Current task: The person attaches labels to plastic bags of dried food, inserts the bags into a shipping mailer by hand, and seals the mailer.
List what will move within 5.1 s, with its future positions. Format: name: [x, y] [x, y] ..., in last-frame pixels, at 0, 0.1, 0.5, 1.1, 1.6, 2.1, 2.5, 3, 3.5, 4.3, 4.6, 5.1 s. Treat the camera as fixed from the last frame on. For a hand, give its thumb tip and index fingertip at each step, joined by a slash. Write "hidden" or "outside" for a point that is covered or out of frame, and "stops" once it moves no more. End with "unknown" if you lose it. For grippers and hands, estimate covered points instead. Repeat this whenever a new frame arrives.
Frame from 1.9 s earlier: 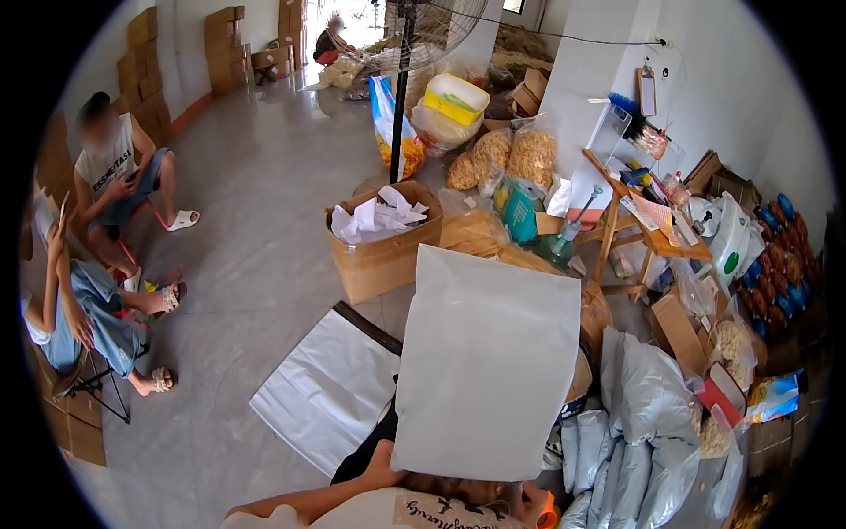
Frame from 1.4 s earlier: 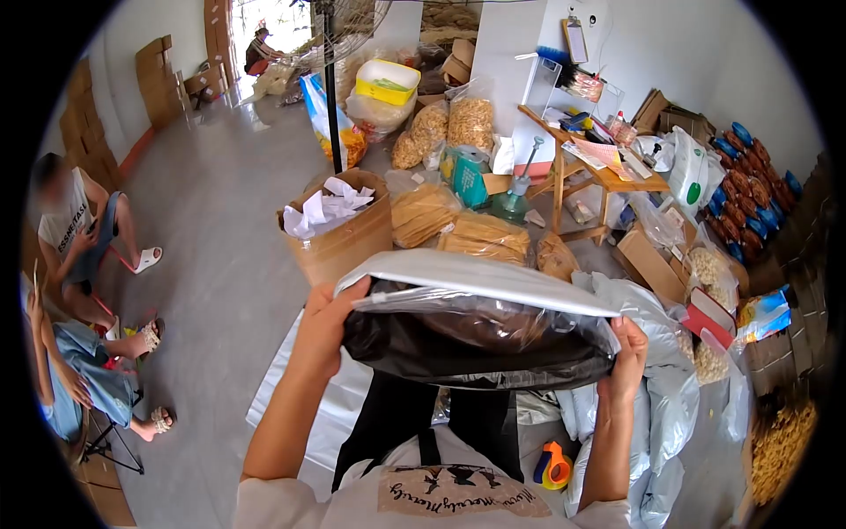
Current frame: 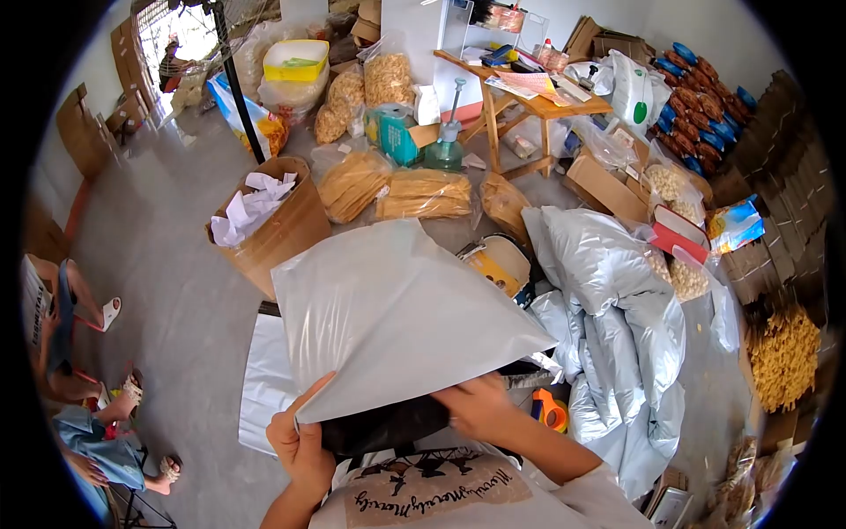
grey plastic shipping mailer: [397, 324] [399, 324] [403, 323] [405, 321] [389, 332] [363, 333] [366, 316] [374, 318] [368, 327] [390, 340] stops
left hand: [312, 412]/[327, 386] [310, 412]/[326, 387] [301, 413]/[320, 388] [304, 423]/[322, 397] [263, 416]/[282, 402] [230, 405]/[240, 395] [289, 365]/[244, 316] [309, 374]/[301, 373] [272, 404]/[288, 396] [332, 440]/[330, 437] [329, 471]/[326, 456] [300, 420]/[305, 420]
right hand: [448, 402]/[424, 378] [472, 394]/[453, 366] [465, 372]/[452, 350] [480, 362]/[473, 341] [636, 320]/[647, 294] [520, 369]/[490, 349] [521, 346]/[508, 340] [521, 342]/[513, 305] [534, 362]/[527, 321] [512, 424]/[509, 418] [514, 416]/[514, 414] [510, 398]/[510, 397]

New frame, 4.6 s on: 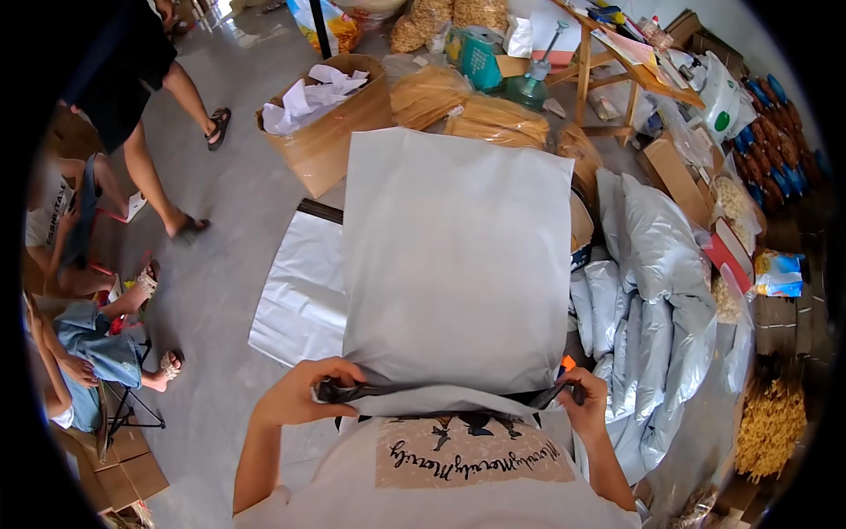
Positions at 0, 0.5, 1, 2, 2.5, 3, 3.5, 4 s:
grey plastic shipping mailer: [456, 264] [459, 261] [454, 257] [443, 240] [458, 259] [473, 265] [464, 254] [454, 253]
left hand: [353, 404]/[353, 386] [332, 338]/[336, 339] [347, 336]/[349, 332] [337, 362]/[336, 361] [324, 387]/[310, 384] [333, 388]/[312, 381] [330, 325]/[318, 327] [358, 308]/[361, 305]
right hand: [558, 382]/[559, 380] [557, 361]/[556, 360] [579, 308]/[576, 310] [348, 339]/[350, 333] [715, 272]/[702, 288] [574, 426]/[585, 400] [564, 360]/[569, 363] [530, 337]/[533, 339]

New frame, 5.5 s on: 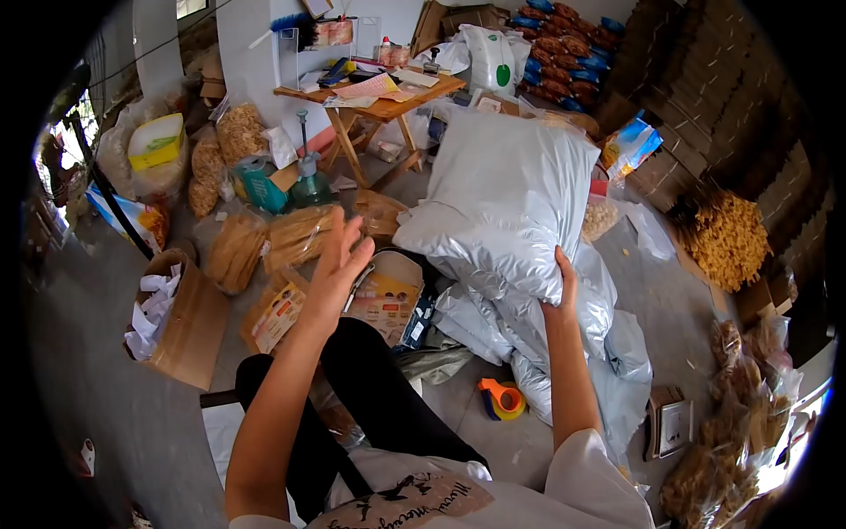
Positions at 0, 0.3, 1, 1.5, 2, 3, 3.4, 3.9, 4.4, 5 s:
grey plastic shipping mailer: [505, 201] [508, 230] stops
grey plastic shipping mailer: [225, 443] [225, 443] [225, 443] [225, 443] [225, 443] [225, 443] [225, 443] [225, 443] [207, 420] [175, 378]
labelled clear bag of dried tofu sticks: [275, 312] [275, 312] [275, 312] [275, 312] [275, 312] [275, 312] [275, 312] [275, 312] [284, 330] [250, 321]
thin clear adhesive backing strip: hidden hidden [360, 377] [278, 339] [227, 292] hidden hidden hidden hidden hidden
left hand: [362, 243]/[339, 215] [348, 318]/[343, 298] [359, 389]/[372, 377] [284, 360]/[294, 358] [204, 280]/[211, 282] [154, 305]/[147, 298] [139, 297]/[133, 284] [275, 427]/[258, 411] [269, 413]/[268, 406] [225, 427]/[217, 419]
right hand: [556, 252]/[538, 247] [541, 286]/[533, 293] [344, 323]/[344, 346] [268, 301]/[267, 321] [245, 278]/[240, 277] [275, 312]/[271, 311] [276, 323]/[272, 320] [344, 349]/[340, 318] [350, 334]/[361, 310] [290, 305]/[298, 314]

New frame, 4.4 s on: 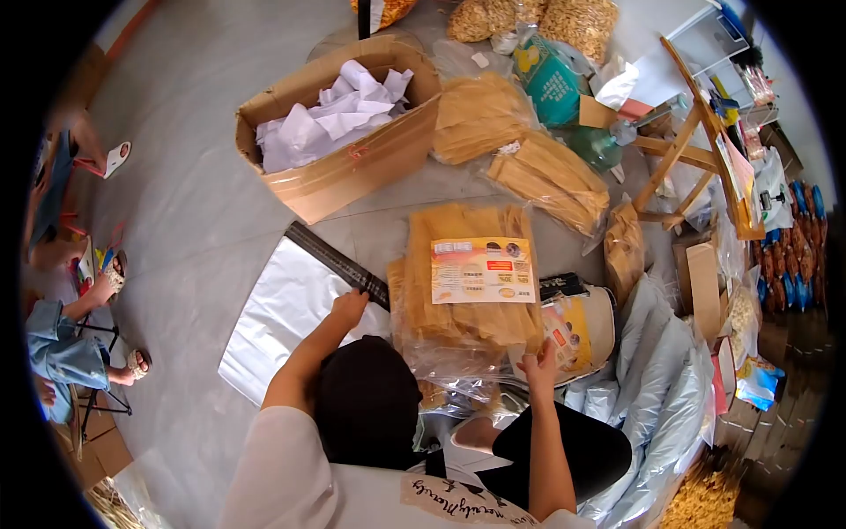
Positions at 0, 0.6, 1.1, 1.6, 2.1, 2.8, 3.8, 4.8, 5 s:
grey plastic shipping mailer: [293, 307] [313, 286] [400, 140] [693, 452] [566, 507] [517, 436] [554, 345] [480, 425] [523, 456]
labelled clear bag of dried tofu sticks: [473, 280] [495, 313] [681, 481] [477, 465] outside outside [499, 523] outside outside
left hand: [359, 309]/[364, 299] [316, 343]/[314, 329] [303, 351]/[321, 347] outside outside [338, 453]/[353, 453] [416, 345]/[426, 340] [365, 502]/[372, 509] outside/[405, 522]
right hand: [526, 354]/[552, 339] [553, 343]/[545, 352] [733, 509]/[710, 516] outside outside [638, 460]/[640, 456] [630, 397]/[633, 381] outside [569, 527]/[568, 517]

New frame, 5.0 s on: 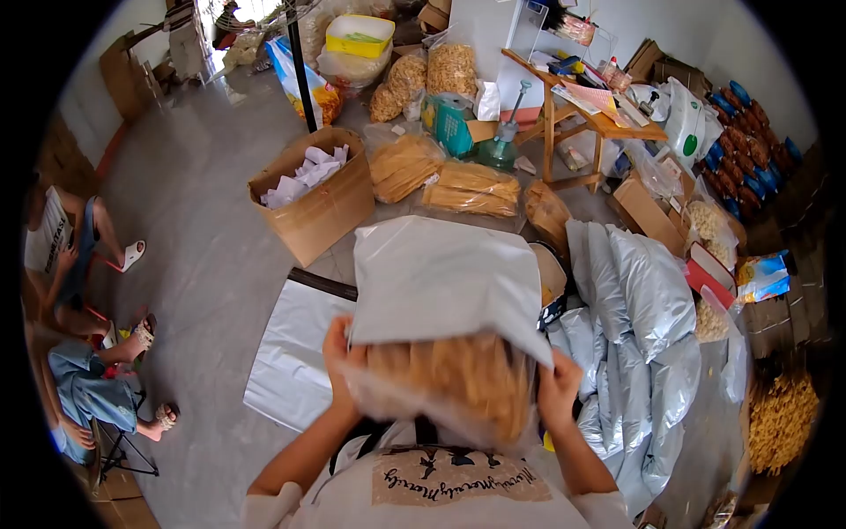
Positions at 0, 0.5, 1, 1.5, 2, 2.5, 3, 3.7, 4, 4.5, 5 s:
grey plastic shipping mailer: [447, 284] [477, 298] [497, 315] [483, 333] [473, 329] [452, 340] [431, 338] [435, 321] [436, 331] [431, 337] [426, 332]
labelled clear bag of dried tofu sticks: [443, 381] [549, 361] hidden hidden hidden hidden hidden hidden hidden hidden hidden
left hand: [362, 330]/[361, 323] [346, 307]/[363, 284] [437, 403]/[467, 385] [382, 435]/[421, 414] [354, 431]/[380, 408] [299, 417]/[317, 391] [278, 373]/[276, 334] [353, 403]/[354, 379] [347, 423]/[345, 413] [336, 403]/[345, 405] [345, 395]/[344, 393]
right hand: [541, 356]/[535, 349] [623, 332]/[617, 326] [465, 386]/[455, 366] [499, 408]/[499, 382] [510, 373]/[511, 345] [612, 398]/[614, 366] [556, 396]/[554, 374] [543, 383]/[536, 381] [542, 404]/[539, 399] [530, 420]/[527, 415] [529, 395]/[532, 395]

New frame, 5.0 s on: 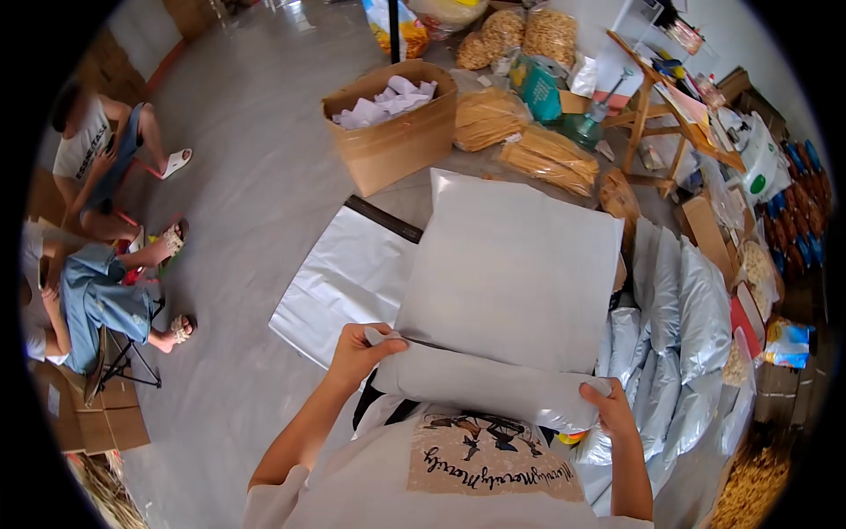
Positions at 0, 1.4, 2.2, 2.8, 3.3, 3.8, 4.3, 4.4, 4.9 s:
grey plastic shipping mailer: [505, 294] [508, 279] [519, 302] [517, 292] [509, 290] [514, 295] [529, 292] [541, 291] [650, 295]
left hand: [403, 344]/[402, 342] [383, 365]/[364, 356] [381, 374]/[359, 363] [386, 312]/[377, 313] [407, 302]/[406, 308] [407, 298]/[414, 284] [435, 292]/[443, 277] [447, 281]/[463, 270] [573, 234]/[590, 242]
right hand: [584, 384]/[583, 385] [467, 313]/[468, 311] [556, 469]/[568, 446] [581, 393]/[582, 398] [564, 381]/[571, 394] [569, 371]/[576, 362] [555, 371]/[567, 343] [565, 373]/[567, 344] [659, 390]/[639, 360]

